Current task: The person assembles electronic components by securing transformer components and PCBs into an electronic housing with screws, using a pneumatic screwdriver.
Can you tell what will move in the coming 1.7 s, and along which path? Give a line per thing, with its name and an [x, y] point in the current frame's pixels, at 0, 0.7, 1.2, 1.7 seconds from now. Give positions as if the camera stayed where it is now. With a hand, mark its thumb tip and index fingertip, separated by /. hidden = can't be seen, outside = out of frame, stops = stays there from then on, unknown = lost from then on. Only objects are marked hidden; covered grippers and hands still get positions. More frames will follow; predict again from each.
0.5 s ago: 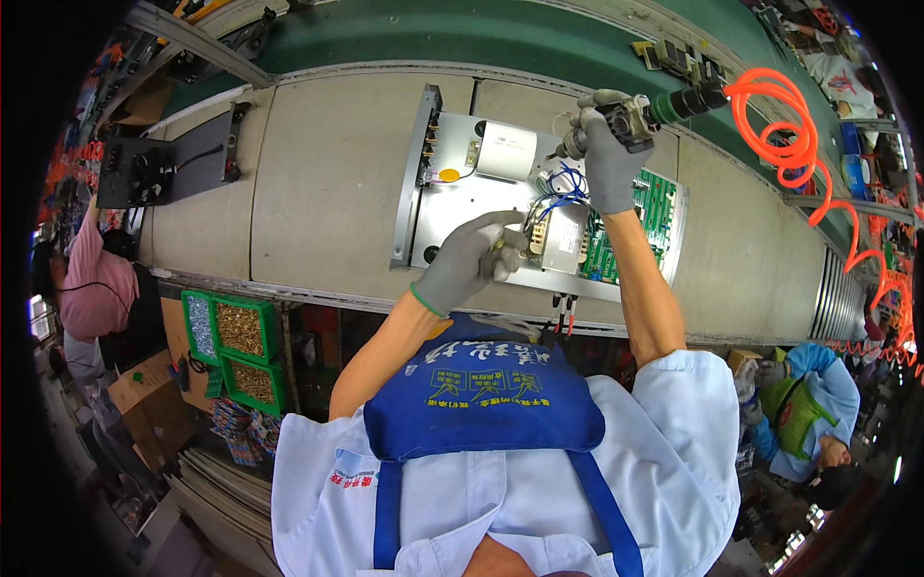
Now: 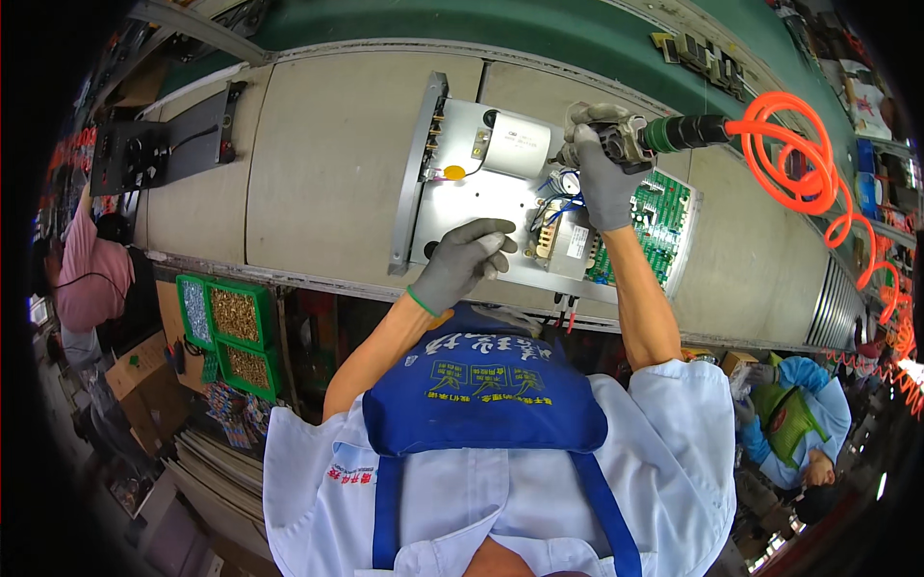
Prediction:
pneumatic screwdriver with orange coiled hose: [631, 140] [626, 113] [633, 105] [416, 305]
left hand: [495, 232]/[512, 232] [476, 274]/[490, 272] [426, 286]/[439, 280] [336, 284]/[369, 269]
right hand: [580, 128]/[590, 114] [577, 110]/[588, 97] [592, 106]/[606, 97] [368, 293]/[350, 222]

